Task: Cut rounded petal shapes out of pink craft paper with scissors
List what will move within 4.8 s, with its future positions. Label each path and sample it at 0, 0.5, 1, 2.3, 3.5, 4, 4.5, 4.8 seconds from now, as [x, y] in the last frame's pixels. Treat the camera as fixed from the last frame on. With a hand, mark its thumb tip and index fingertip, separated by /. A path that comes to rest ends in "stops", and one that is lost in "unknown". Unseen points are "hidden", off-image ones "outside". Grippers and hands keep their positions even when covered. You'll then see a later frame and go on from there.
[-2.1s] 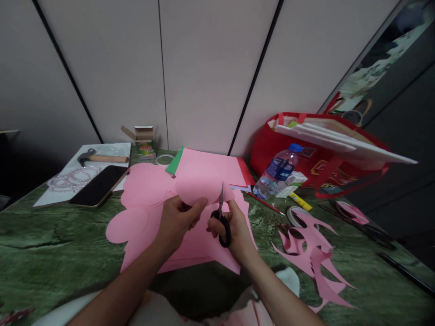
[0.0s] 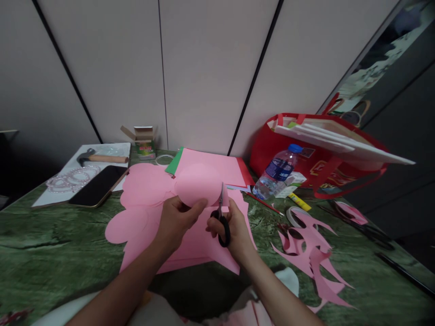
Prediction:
black-handled scissors: [222, 216] [222, 216] [221, 217] [221, 215] [255, 201] [247, 202] [253, 202] [270, 197]
rounded pink paper petal: [198, 185] [199, 184] [198, 181] [198, 184] [150, 184] stops
large pink sheet with cut edges: [201, 226] [201, 226] [201, 226] [201, 226] [201, 226] [201, 226] [210, 232] hidden
right hand: [204, 218]/[214, 199] [204, 218]/[214, 201] [204, 219]/[213, 199] [205, 216]/[210, 203] [246, 195]/[249, 192] [247, 208]/[242, 194] [249, 201]/[251, 193] [260, 188]/[268, 183]

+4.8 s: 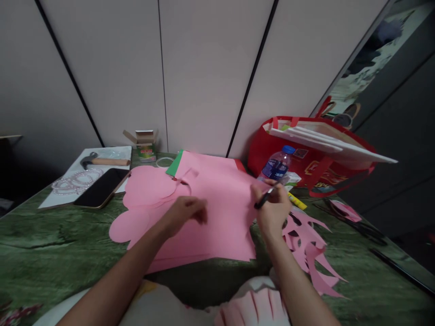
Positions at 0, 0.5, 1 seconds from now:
black-handled scissors: [266, 196] [273, 196] [241, 201]
large pink sheet with cut edges: [217, 206] [229, 184] [195, 179]
left hand: [205, 206]/[205, 213] [211, 207]/[217, 196] [191, 186]/[193, 180]
right hand: [256, 187]/[263, 182] [261, 186]/[270, 188] [234, 192]/[234, 191]

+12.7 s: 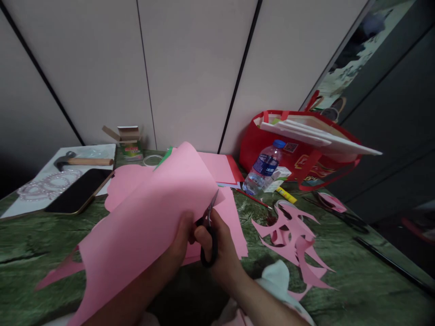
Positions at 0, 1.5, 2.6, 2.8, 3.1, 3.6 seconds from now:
large pink sheet with cut edges: [151, 220] [151, 211] [149, 209] stops
left hand: [193, 209]/[189, 243] [191, 208]/[196, 222] [193, 207]/[195, 239] [193, 206]/[194, 240] [193, 208]/[191, 240] [196, 209]/[194, 235]

